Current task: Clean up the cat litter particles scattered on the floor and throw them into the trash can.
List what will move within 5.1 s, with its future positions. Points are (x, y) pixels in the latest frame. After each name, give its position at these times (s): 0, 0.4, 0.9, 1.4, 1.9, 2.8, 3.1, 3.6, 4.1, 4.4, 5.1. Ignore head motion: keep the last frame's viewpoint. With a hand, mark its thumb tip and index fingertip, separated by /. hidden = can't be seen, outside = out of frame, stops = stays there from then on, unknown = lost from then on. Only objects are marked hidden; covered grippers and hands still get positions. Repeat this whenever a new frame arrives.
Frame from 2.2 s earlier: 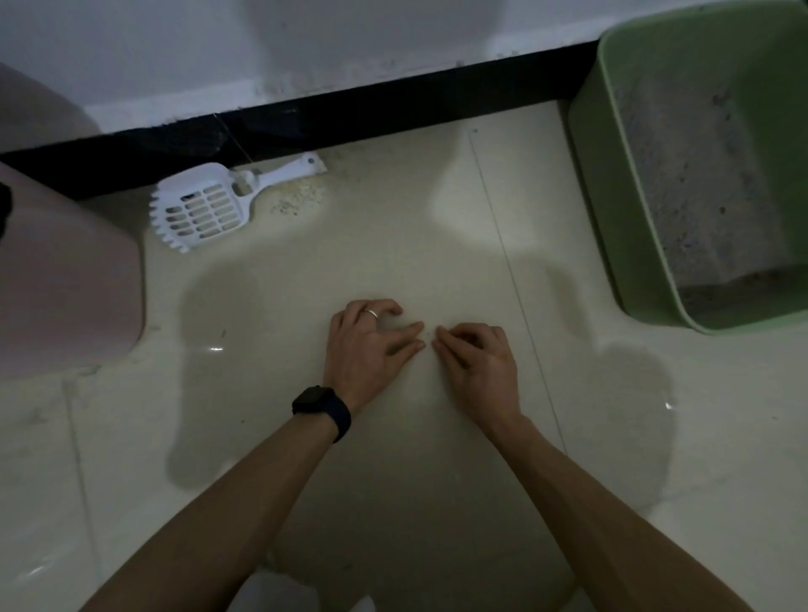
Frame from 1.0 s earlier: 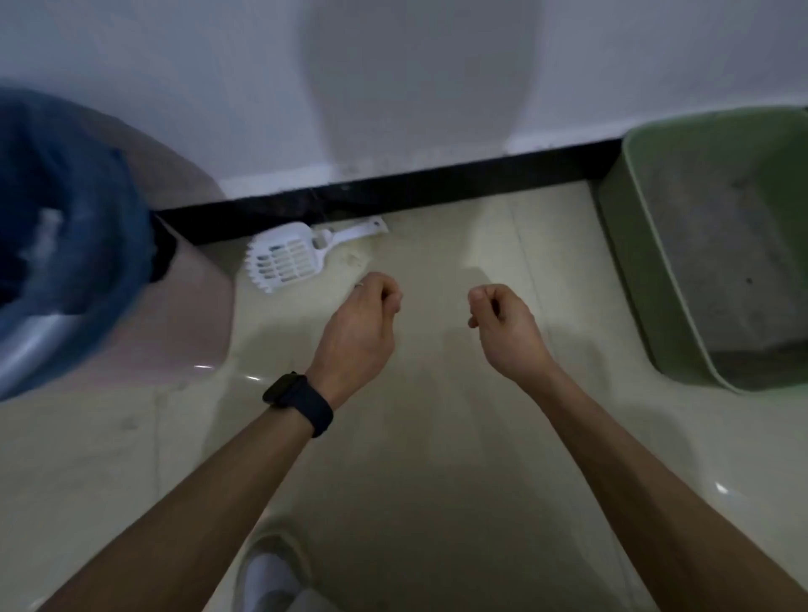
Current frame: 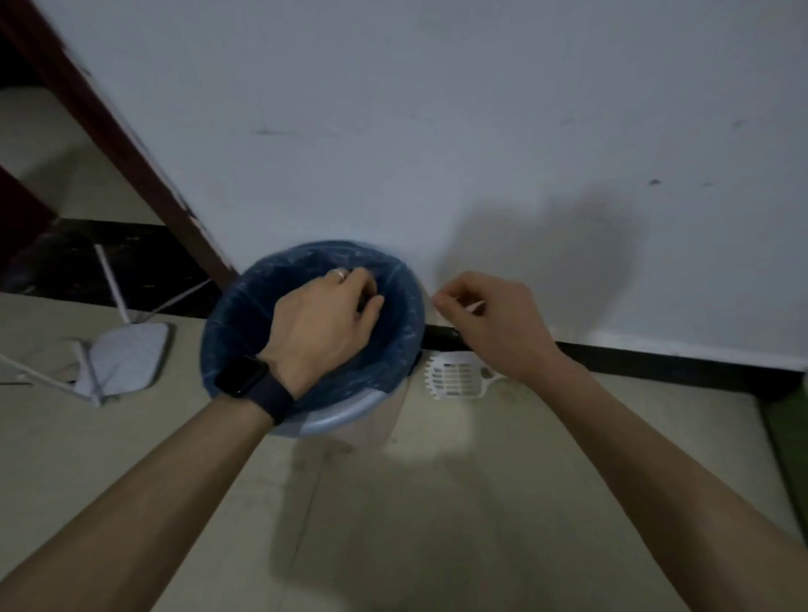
pinch of cat litter particles: hidden hidden hidden hidden (601, 547) (536, 491) (538, 420) (319, 302) hidden hidden hidden
pinch of cat litter particles: hidden hidden hidden hidden (610, 558) (615, 539) (647, 469) (365, 302) (454, 399) (501, 449) (594, 551)
left hand: (381, 293)/(367, 295) (584, 492)/(590, 465) (576, 551)/(575, 517) (582, 535)/(583, 516) (599, 546)/(595, 541) (532, 488)/(530, 492) (539, 422)/(538, 427) (319, 298)/(303, 305) (401, 314)/(392, 309) (564, 491)/(572, 470) (550, 566)/(553, 547)
right hand: (436, 295)/(438, 303) (645, 526)/(643, 513) (613, 599)/(628, 569) (611, 585)/(624, 559) (615, 563)/(617, 552) (625, 541)/(624, 547) (645, 458)/(637, 474) (371, 301)/(377, 305) (464, 306)/(455, 290) (616, 493)/(610, 483) (603, 555)/(602, 553)

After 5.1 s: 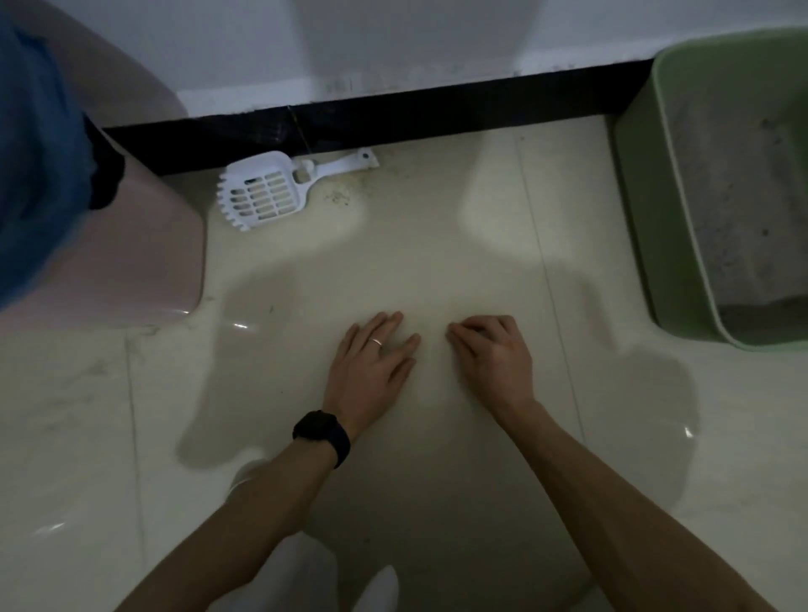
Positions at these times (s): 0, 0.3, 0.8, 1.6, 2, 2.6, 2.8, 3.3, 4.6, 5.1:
pinch of cat litter particles: hidden hidden (424, 361) (354, 351) (364, 356) (391, 317) (380, 304) (322, 177) hidden hidden
pinch of cat litter particles: (451, 329) (448, 328) (440, 267) (447, 296) (486, 330) (465, 295) (443, 266) (451, 273) hidden hidden
left hand: (409, 359)/(413, 341) (420, 363)/(419, 361) (417, 351)/(413, 352) (352, 351)/(345, 353) (358, 351)/(353, 352) (384, 313)/(378, 316) (371, 302)/(368, 304) (317, 177)/(320, 192) outside outside
right hand: (458, 330)/(458, 328) (455, 325)/(458, 323) (443, 269)/(444, 266) (450, 293)/(455, 299) (488, 331)/(489, 335) (469, 300)/(468, 299) (446, 266)/(449, 268) (462, 287)/(461, 294) outside outside

